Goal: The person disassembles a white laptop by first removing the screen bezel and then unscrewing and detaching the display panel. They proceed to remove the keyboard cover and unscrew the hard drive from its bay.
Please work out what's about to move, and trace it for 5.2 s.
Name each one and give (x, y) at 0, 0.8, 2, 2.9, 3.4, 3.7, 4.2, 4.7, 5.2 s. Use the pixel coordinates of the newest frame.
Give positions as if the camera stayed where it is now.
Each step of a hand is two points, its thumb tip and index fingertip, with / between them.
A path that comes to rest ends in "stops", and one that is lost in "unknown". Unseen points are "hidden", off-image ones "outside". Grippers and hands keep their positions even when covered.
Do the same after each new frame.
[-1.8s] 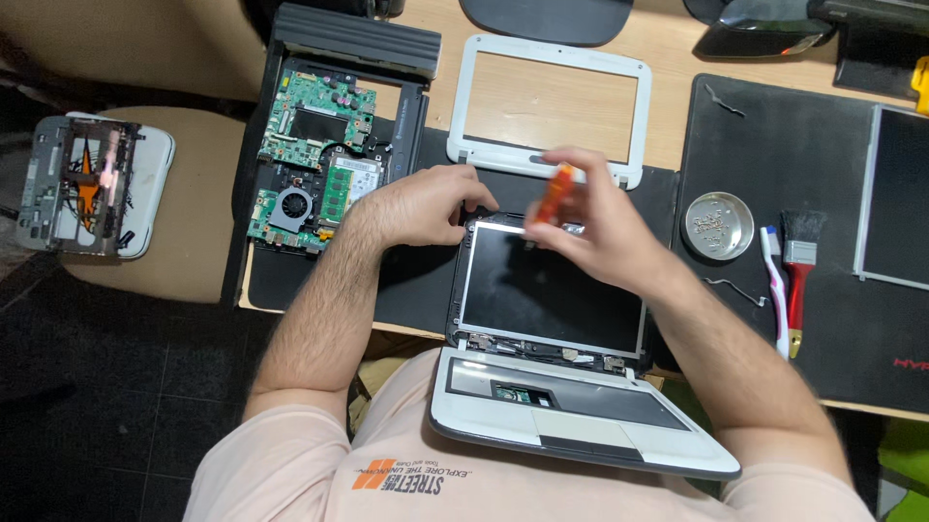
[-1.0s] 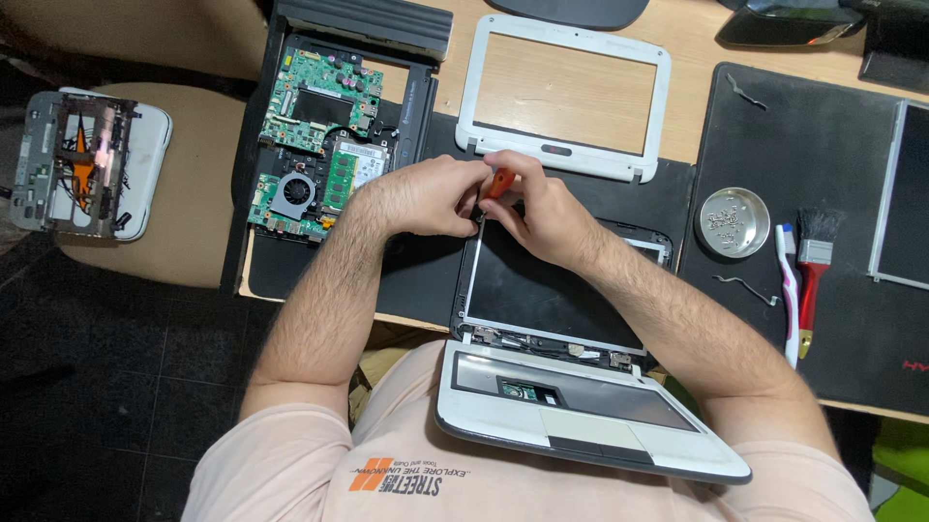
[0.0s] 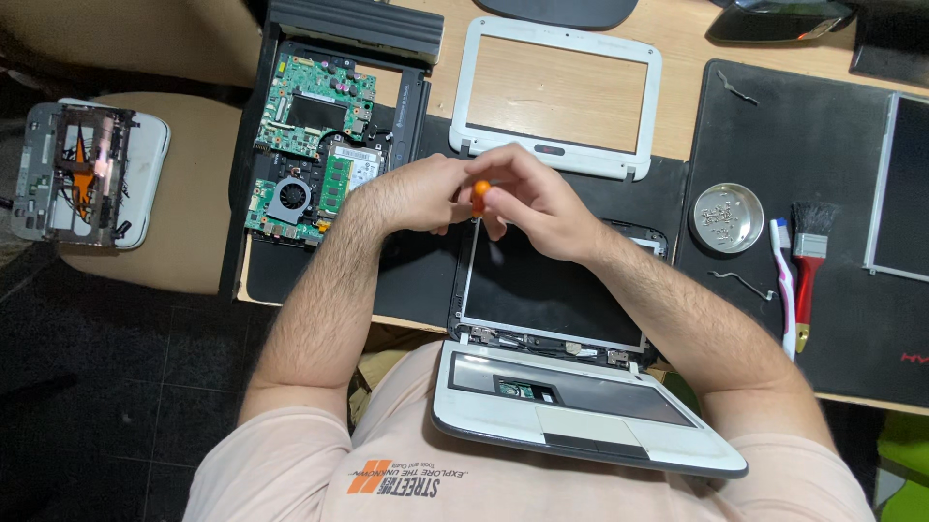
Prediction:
orange-handled screwdriver: (479, 196) (488, 202) (490, 198) (484, 191) (503, 181) (598, 174) (807, 176) (819, 205) (707, 335)
left hand: (473, 211)/(467, 210) (477, 211)/(471, 209) (471, 211)/(476, 208) (474, 209)/(478, 208) (472, 208)/(478, 207) (472, 205)/(481, 201) (502, 209)/(517, 208) (507, 218)/(522, 215) (564, 261)/(572, 244)
right hand: (486, 192)/(465, 167) (475, 206)/(473, 194) (486, 197)/(476, 171) (492, 187)/(465, 160) (521, 155)/(494, 149) (611, 166)/(601, 149) (784, 173)/(790, 181) (782, 198)/(782, 203) (672, 335)/(712, 316)

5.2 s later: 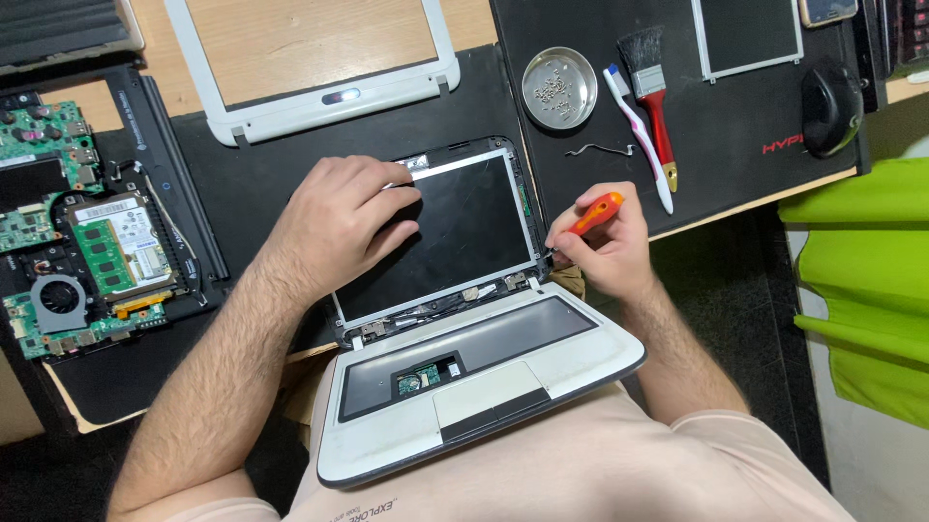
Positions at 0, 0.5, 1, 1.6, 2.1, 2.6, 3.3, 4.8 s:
orange-handled screwdriver: (586, 220) (577, 228) (574, 258) stops
left hand: (415, 217)/(412, 197) (415, 217)/(407, 205) (410, 214)/(399, 211) stops
right hand: (556, 235)/(584, 199) (543, 240)/(572, 214) (563, 268)/(575, 248) (606, 244)/(586, 237) (614, 247)/(586, 232) (605, 251)/(578, 248) (606, 240)/(579, 245) (597, 258)/(591, 233)

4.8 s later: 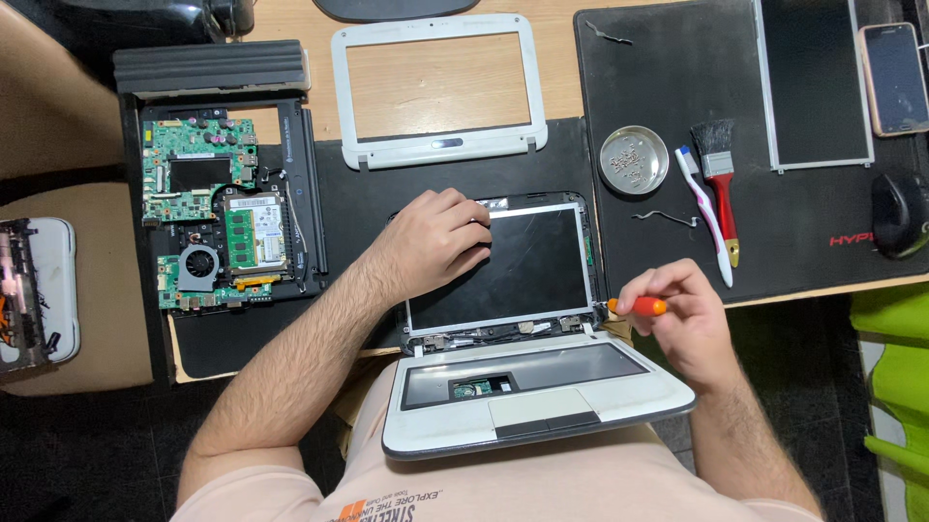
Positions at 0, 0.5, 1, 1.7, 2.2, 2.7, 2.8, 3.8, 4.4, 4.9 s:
orange-handled screwdriver: (636, 306) (633, 299) (633, 302) (647, 287) (681, 228) (710, 143) (689, 145) (402, 309) (415, 324) (409, 328)
left hand: (487, 246)/(479, 241) (488, 245)/(478, 240) (486, 246)/(478, 241) (489, 248)/(483, 242) (485, 248)/(478, 242) (482, 240)/(471, 234) (469, 220)/(461, 216) (452, 202)/(441, 202) (423, 203)/(430, 202) (429, 206)/(423, 203)
right hand: (653, 312)/(649, 289) (651, 300)/(632, 288) (659, 307)/(638, 277) (623, 292)/(630, 264) (643, 233)/(684, 213) (681, 133)/(700, 139) (652, 137)/(677, 140) (397, 334)/(390, 307) (410, 341)/(406, 331) (396, 360)/(376, 362)

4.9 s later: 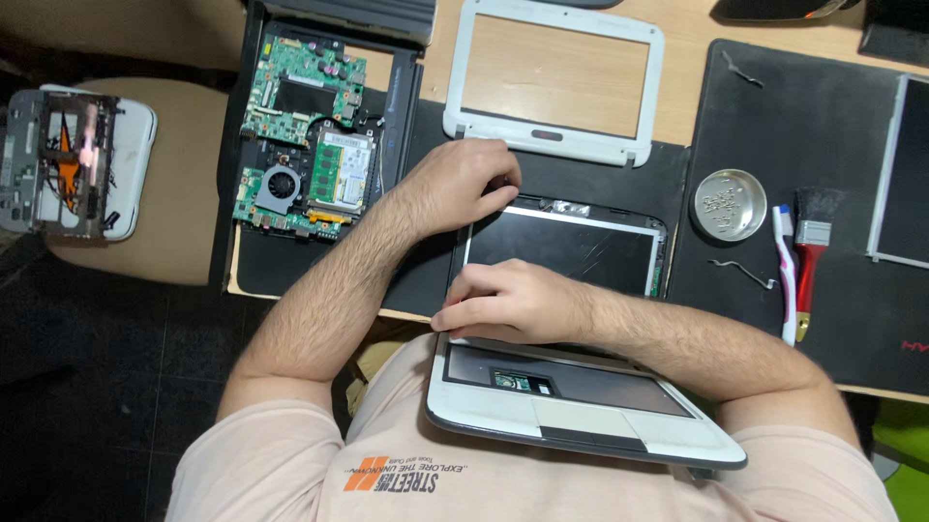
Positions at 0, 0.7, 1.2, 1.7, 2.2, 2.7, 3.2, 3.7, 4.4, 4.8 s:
right hand: (452, 330)/(434, 326) (453, 321)/(443, 310) (460, 302)/(439, 313) (455, 325)/(446, 306) (460, 304)/(442, 313) (457, 329)/(445, 300) (455, 307)/(436, 315) (457, 323)/(440, 302) (457, 331)/(438, 298) (452, 322)/(428, 288)

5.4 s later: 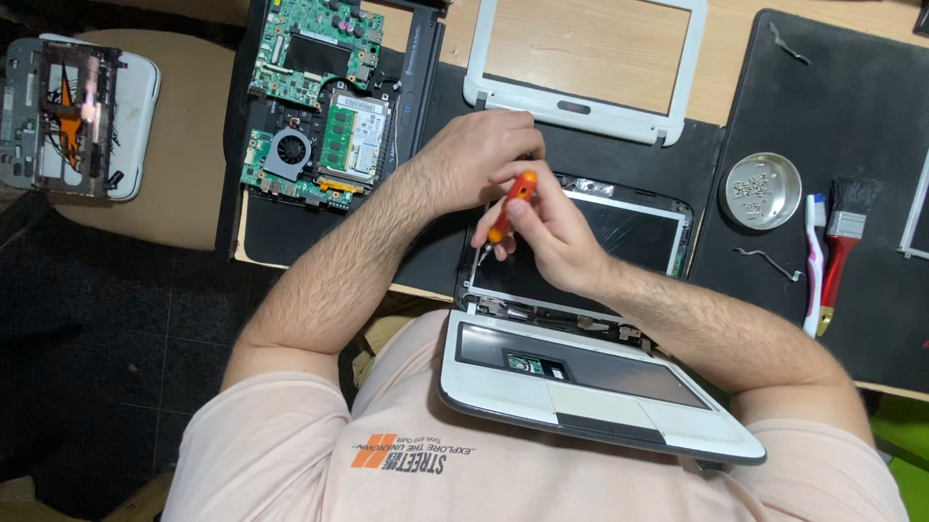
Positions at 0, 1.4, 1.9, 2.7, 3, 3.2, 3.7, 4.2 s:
orange-handled screwdriver: (508, 213) (844, 144) (761, 257) (791, 307) (799, 310) (817, 316) (825, 312) (809, 297)
white laptop: (572, 329) (568, 334) (580, 333) (578, 338) (574, 341) (576, 343) (573, 326) (572, 294)
silver-edged display panel: (573, 255) (573, 255) (573, 255) (585, 259) (583, 261) (588, 259) (589, 239) (593, 207)
left hand: (530, 178)/(524, 162) (528, 142)/(514, 145) (531, 220)/(523, 154) (502, 268)/(498, 202) (493, 257)/(489, 200) (488, 257)/(485, 193) (472, 250)/(472, 179) (474, 239)/(472, 158)
right hand: (516, 199)/(494, 177) (820, 143)/(810, 141) (709, 247)/(725, 266) (746, 298)/(744, 305) (750, 304)/(747, 313) (759, 310)/(759, 317) (763, 301)/(762, 311) (750, 289)/(751, 293)

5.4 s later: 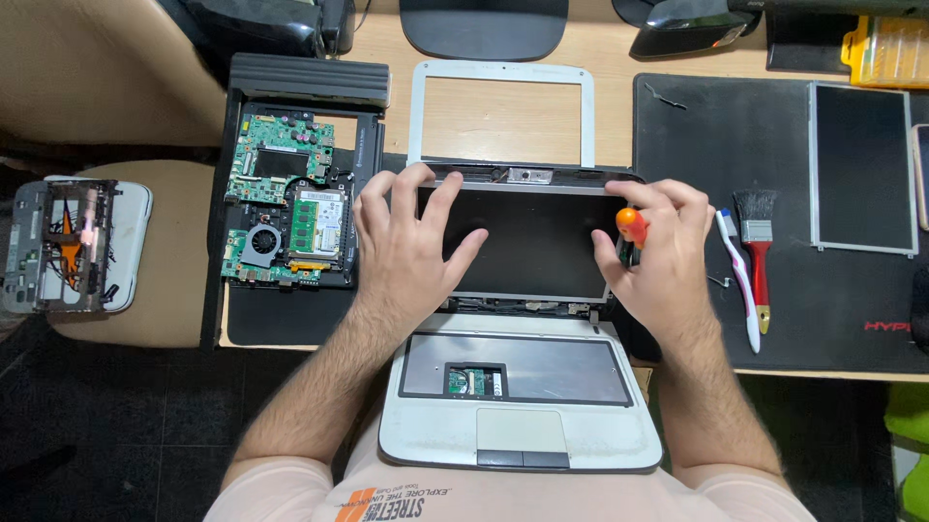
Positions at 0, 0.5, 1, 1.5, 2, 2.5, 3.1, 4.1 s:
orange-handled screwdriver: (631, 228) (673, 229) (711, 283) (716, 330) (686, 337) (686, 321) (617, 287) (608, 282)
silver-edged display panel: (523, 241) (527, 255) (531, 289) (530, 328) (517, 344) stops
left hand: (478, 233)/(458, 180) (486, 229)/(456, 210) (423, 293)/(440, 283) (423, 313)/(435, 311) (423, 319)/(430, 323) (394, 309)/(430, 319) (541, 303)/(531, 292) (537, 292)/(527, 290)
right hand: (600, 229)/(614, 201) (612, 239)/(645, 241) (606, 300)/(671, 295) (626, 341)/(674, 337) (607, 348)/(650, 352) (630, 339)/(669, 339) (583, 301)/(603, 280) (578, 299)/(617, 264)

